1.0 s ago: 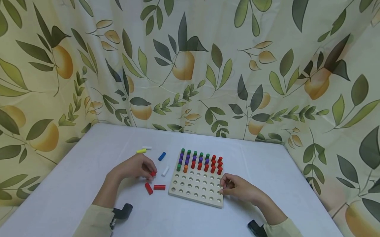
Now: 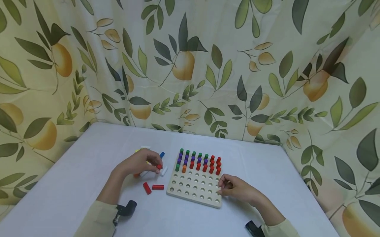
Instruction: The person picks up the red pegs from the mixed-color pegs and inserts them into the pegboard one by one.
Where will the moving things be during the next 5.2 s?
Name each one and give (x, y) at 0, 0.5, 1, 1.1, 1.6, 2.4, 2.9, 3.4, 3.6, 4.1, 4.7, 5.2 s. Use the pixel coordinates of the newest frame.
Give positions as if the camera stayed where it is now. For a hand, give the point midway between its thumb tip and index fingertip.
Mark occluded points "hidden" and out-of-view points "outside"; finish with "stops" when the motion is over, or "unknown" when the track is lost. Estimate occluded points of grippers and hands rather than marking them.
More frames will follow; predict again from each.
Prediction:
red peg: (159, 167) (170, 162) (179, 162) (181, 163) (190, 163) (191, 165) (192, 167) stops
left hand: (168, 169) (179, 166) (188, 165) (190, 166) (198, 165) (200, 167) stops

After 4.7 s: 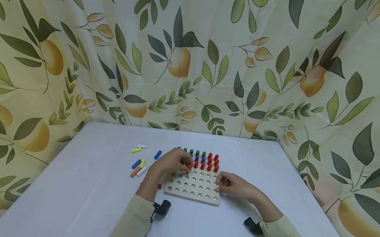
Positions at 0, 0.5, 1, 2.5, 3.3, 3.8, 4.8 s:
left hand: (198, 169) (198, 168) (198, 168) (177, 166) (156, 175) (152, 179) (152, 178)

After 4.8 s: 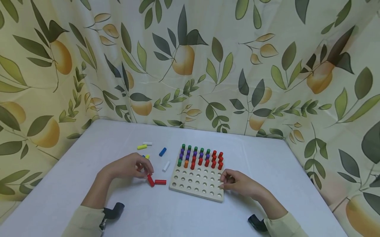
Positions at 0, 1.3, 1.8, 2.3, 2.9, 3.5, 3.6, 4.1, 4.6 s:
red peg: (150, 180) (151, 177) (157, 170) (163, 165) (171, 161) (183, 162) (185, 162) (192, 162) (199, 162)
left hand: (157, 175) (161, 179) (166, 173) (172, 169) (180, 166) (191, 166) (193, 166) (201, 165) (206, 165)

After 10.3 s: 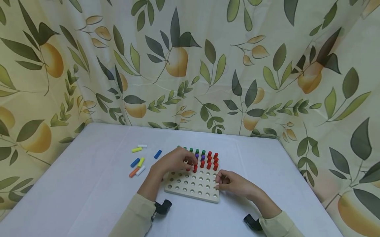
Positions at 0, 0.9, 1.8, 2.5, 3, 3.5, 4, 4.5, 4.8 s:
red peg: hidden (156, 178) (156, 178) (156, 178) (157, 177) (155, 172) (156, 171) (157, 172) (157, 169)
left hand: (201, 166) (189, 164) (171, 167) (161, 174) (162, 177) (163, 172) (167, 173) (165, 176) (166, 173)

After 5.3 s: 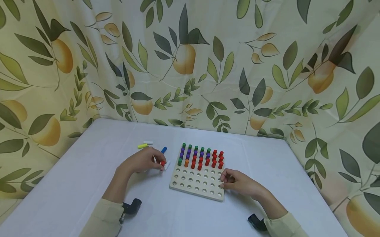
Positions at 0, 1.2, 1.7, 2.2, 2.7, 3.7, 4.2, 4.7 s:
red peg: (163, 163) (179, 161) (185, 162) (191, 164) (197, 165) (206, 164) stops
left hand: (172, 168) (187, 165) (194, 167) (199, 168) (206, 169) (215, 167) (217, 167) (218, 167)

